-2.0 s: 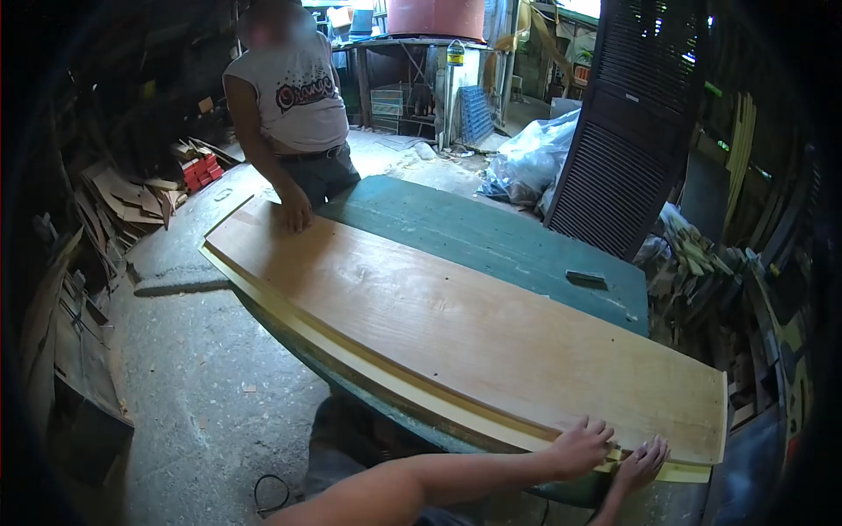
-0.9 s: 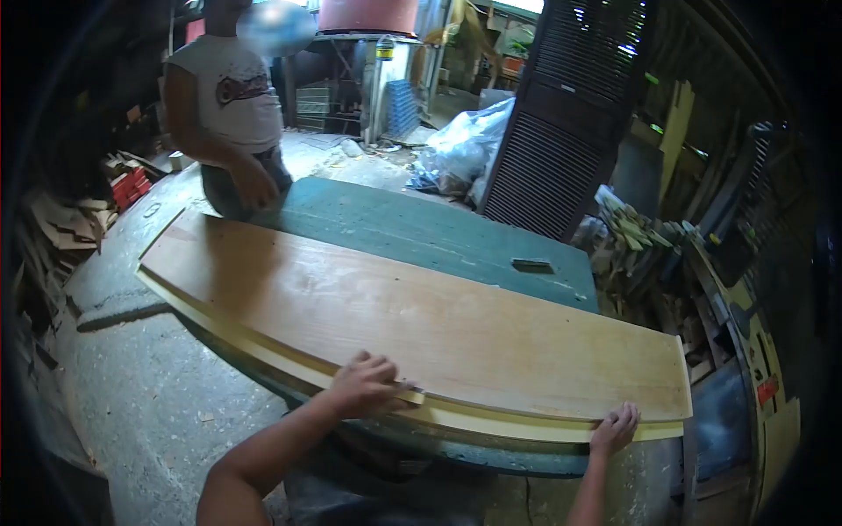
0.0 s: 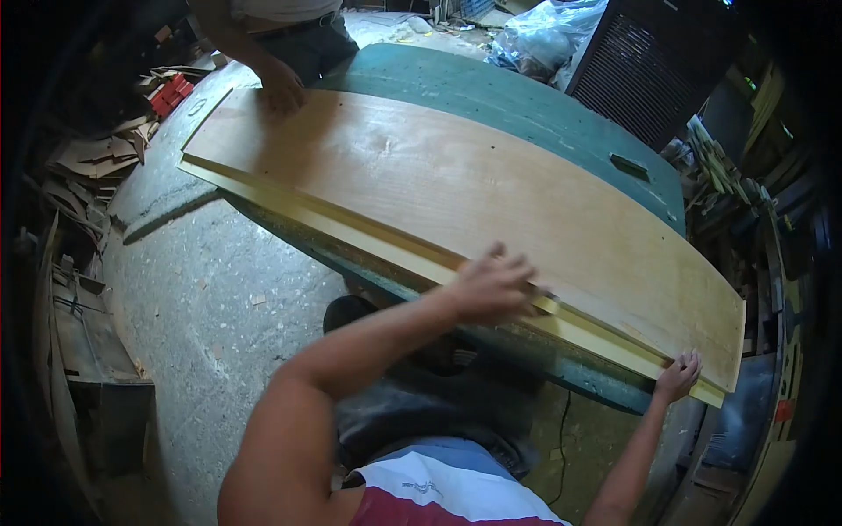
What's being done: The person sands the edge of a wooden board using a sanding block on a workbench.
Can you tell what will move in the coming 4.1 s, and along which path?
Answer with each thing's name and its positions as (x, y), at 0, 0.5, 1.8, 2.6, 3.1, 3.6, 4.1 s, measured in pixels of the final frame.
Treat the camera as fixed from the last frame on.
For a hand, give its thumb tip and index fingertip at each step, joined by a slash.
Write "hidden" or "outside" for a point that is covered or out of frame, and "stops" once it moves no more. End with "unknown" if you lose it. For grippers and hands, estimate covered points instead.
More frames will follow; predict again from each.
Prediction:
wooden sanding block: (521, 297) (443, 280) (318, 214) (518, 289) (585, 327) (576, 319) (571, 321)
left hand: (520, 305)/(533, 283) (449, 288)/(469, 271) (328, 221)/(337, 208) (520, 310)/(535, 284) (579, 329)/(597, 296) (374, 190)/(366, 178) (371, 190)/(369, 184)
right hand: (685, 354)/(694, 350) (684, 354)/(695, 350) (683, 355)/(693, 351) (681, 352)/(693, 350) (599, 331)/(638, 301) (575, 332)/(586, 300) (576, 331)/(581, 304)

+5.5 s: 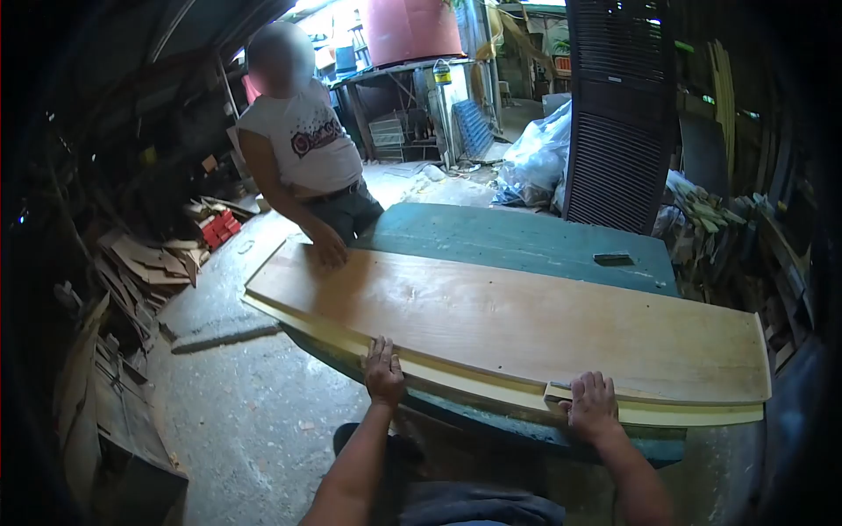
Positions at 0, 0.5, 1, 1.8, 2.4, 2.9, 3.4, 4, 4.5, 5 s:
wooden sanding block: (574, 396) (574, 398) (527, 388) (374, 344) (381, 343) (324, 324) (448, 368) (395, 352) (436, 363) (388, 348)
left hand: (396, 355)/(390, 339) (391, 361)/(388, 348) (390, 364)/(387, 350) (388, 374)/(371, 370) (396, 379)/(377, 373) (394, 378)/(377, 372) (373, 366)/(360, 358) (345, 345)/(337, 335) (343, 347)/(331, 340) (344, 346)/(330, 337)
right hand: (562, 404)/(573, 385) (573, 406)/(573, 387) (525, 396)/(520, 376) (368, 349)/(374, 335) (376, 349)/(383, 336) (319, 328)/(323, 314) (440, 372)/(447, 357) (393, 358)/(397, 341) (434, 373)/(436, 356) (388, 355)/(389, 343)

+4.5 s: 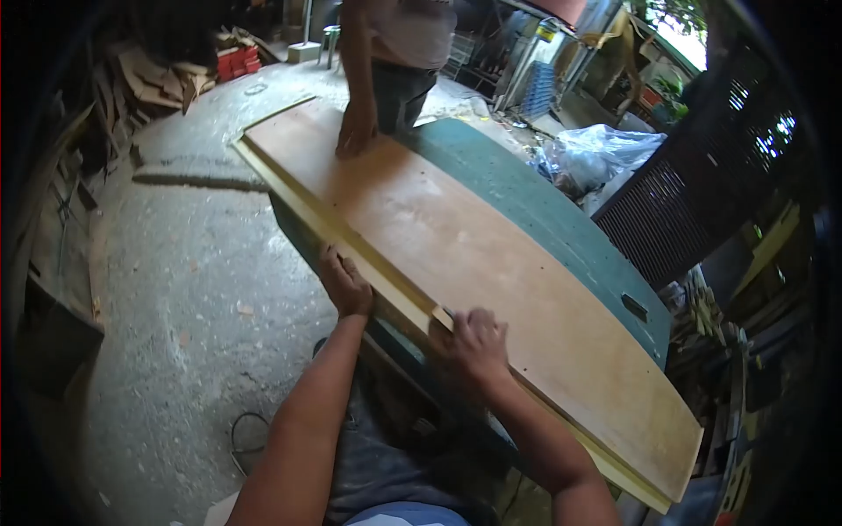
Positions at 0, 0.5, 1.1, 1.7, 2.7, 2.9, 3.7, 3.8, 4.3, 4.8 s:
wooden sanding block: (455, 330) (409, 287) (431, 309) (536, 398) (505, 376) (594, 447) (569, 434) (573, 427) (639, 481) (568, 428)
right hand: (448, 340)/(458, 321) (405, 297)/(412, 282) (426, 316)/(431, 295) (527, 405)/(539, 392) (496, 381)/(510, 365) (587, 451)/(598, 437) (559, 430)/(576, 423) (552, 422)/(572, 414) (633, 480)/(644, 471) (557, 427)/(572, 420)

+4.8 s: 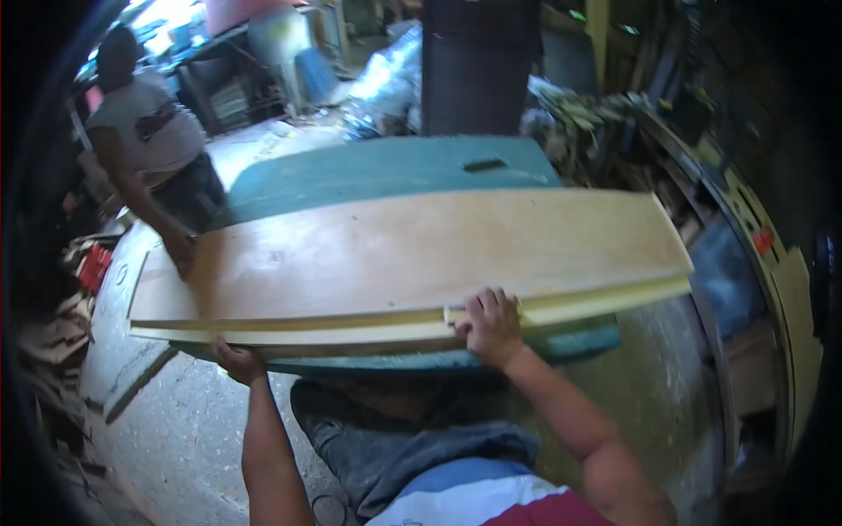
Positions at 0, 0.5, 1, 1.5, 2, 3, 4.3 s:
wooden sanding block: (476, 316) (473, 315) (475, 315) (544, 303) (653, 286) (619, 293) (529, 322)
left hand: (231, 339)/(218, 334) (326, 254)/(315, 234) (366, 250)/(351, 240) (360, 249)/(351, 241) (351, 251)/(344, 241) (364, 248)/(353, 243) (362, 248)/(353, 249)
right hand: (466, 322)/(471, 307) (451, 312)/(466, 306) (462, 291)/(470, 300) (537, 282)/(541, 288) (650, 268)/(653, 272) (617, 279)/(621, 282) (524, 305)/(532, 312)

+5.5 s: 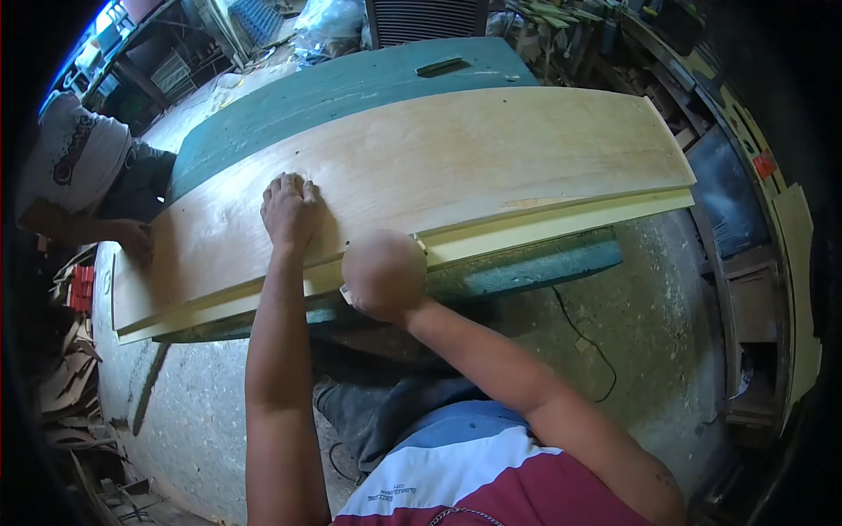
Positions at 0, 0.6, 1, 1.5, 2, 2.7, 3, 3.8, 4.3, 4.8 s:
wooden sanding block: (384, 271) (492, 236) (558, 214) (427, 240) (451, 235) (414, 230) (457, 231) (455, 241) (264, 292) (226, 305)
left hand: (309, 183)/(294, 175) (309, 183)/(295, 178) (307, 184)/(294, 177) (306, 184)/(294, 176) (440, 253)/(443, 215) (419, 243)/(421, 210) (452, 239)/(460, 208) (449, 247)/(462, 216) (280, 295)/(270, 272) (242, 303)/(235, 290)
right hand: (363, 269)/(372, 269) (482, 218)/(488, 225) (546, 193)/(553, 198) (394, 220)/(407, 217) (484, 180)/(487, 177) (578, 174)/(588, 165) (577, 175)/(585, 166) (583, 177)/(591, 164) stops

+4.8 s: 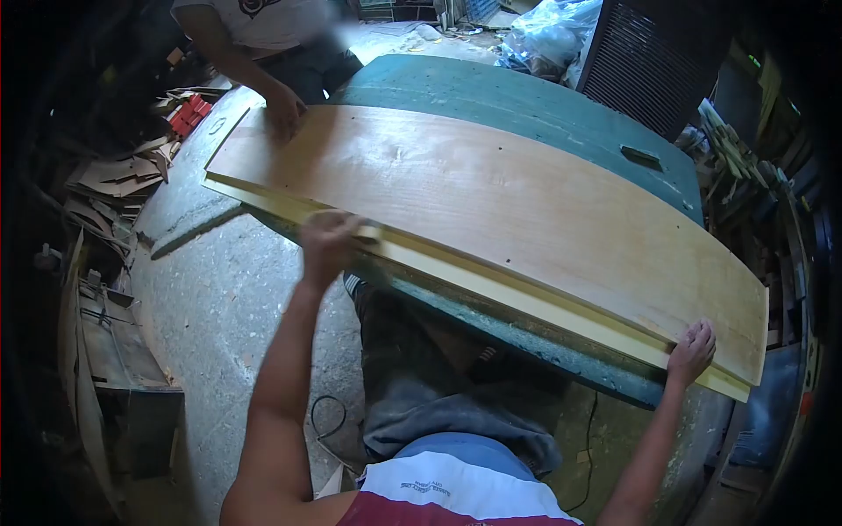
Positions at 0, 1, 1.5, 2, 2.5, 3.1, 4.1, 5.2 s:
wooden sanding block: (355, 231) (538, 294) (494, 286) (478, 273) (534, 296) (456, 275) (469, 267) (566, 309)
left hand: (372, 240)/(374, 225) (534, 301)/(549, 280) (503, 300)/(515, 275) (492, 288)/(507, 262) (526, 305)/(548, 281) (454, 282)/(474, 264) (474, 283)/(493, 260) (561, 323)/(578, 304)

